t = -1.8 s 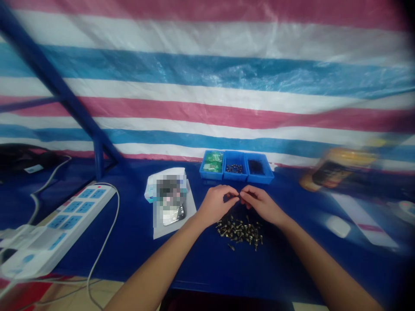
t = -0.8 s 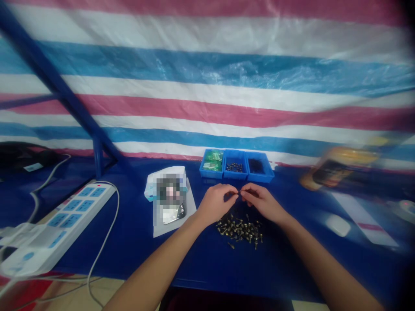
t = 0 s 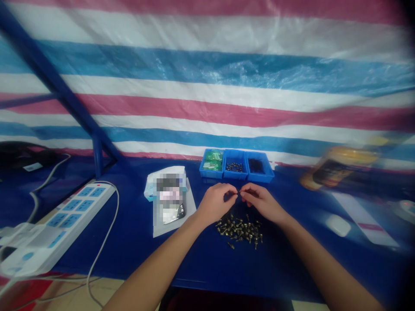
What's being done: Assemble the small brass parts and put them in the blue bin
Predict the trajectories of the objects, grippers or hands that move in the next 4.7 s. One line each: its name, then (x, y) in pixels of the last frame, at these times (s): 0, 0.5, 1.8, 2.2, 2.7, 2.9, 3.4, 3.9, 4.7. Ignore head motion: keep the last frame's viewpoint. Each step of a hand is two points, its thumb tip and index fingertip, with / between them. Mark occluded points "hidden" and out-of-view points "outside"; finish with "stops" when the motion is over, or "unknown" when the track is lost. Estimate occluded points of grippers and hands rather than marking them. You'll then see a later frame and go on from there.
small brass part: hidden hidden hidden hidden hidden hidden (236, 210) (240, 198) (239, 197)
right hand: (241, 194)/(240, 195) (241, 193)/(241, 195) (241, 194)/(241, 199) (260, 175)/(259, 175) (250, 181)/(250, 185) (249, 184)/(248, 187) (238, 211)/(234, 211) (241, 199)/(239, 198) (239, 200)/(240, 198)

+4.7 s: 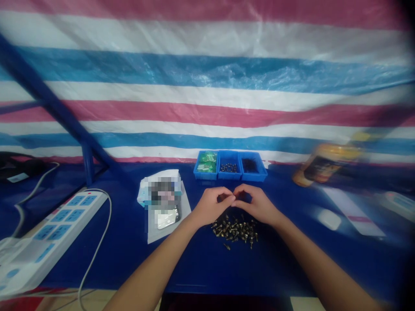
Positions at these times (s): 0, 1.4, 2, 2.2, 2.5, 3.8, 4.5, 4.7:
small brass part: hidden hidden (236, 218) (236, 216) (237, 203) (236, 202) hidden hidden
left hand: (234, 197)/(234, 201) (229, 192)/(232, 193) (228, 192)/(231, 192) (228, 193)/(231, 192) (229, 194)/(232, 194) (228, 189)/(231, 199) (227, 190)/(228, 196) (227, 191)/(229, 196)
right hand: (233, 201)/(234, 199) (242, 213)/(239, 214) (238, 221)/(237, 218) (238, 215)/(237, 215) (239, 203)/(236, 206) (236, 195)/(242, 206) (237, 213)/(231, 211) (236, 211)/(233, 211)

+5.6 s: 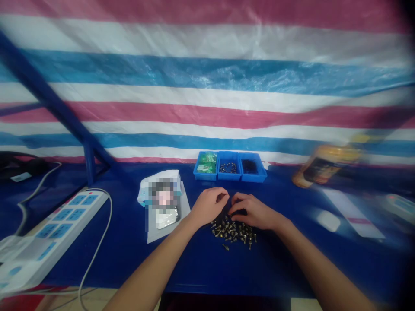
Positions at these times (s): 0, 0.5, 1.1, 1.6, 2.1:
small brass part: (230, 217) (232, 198) (231, 199) (235, 198) hidden
right hand: (233, 219)/(229, 217) (234, 202)/(232, 199) (233, 201)/(232, 198) (236, 192)/(239, 203) (248, 217)/(244, 212)

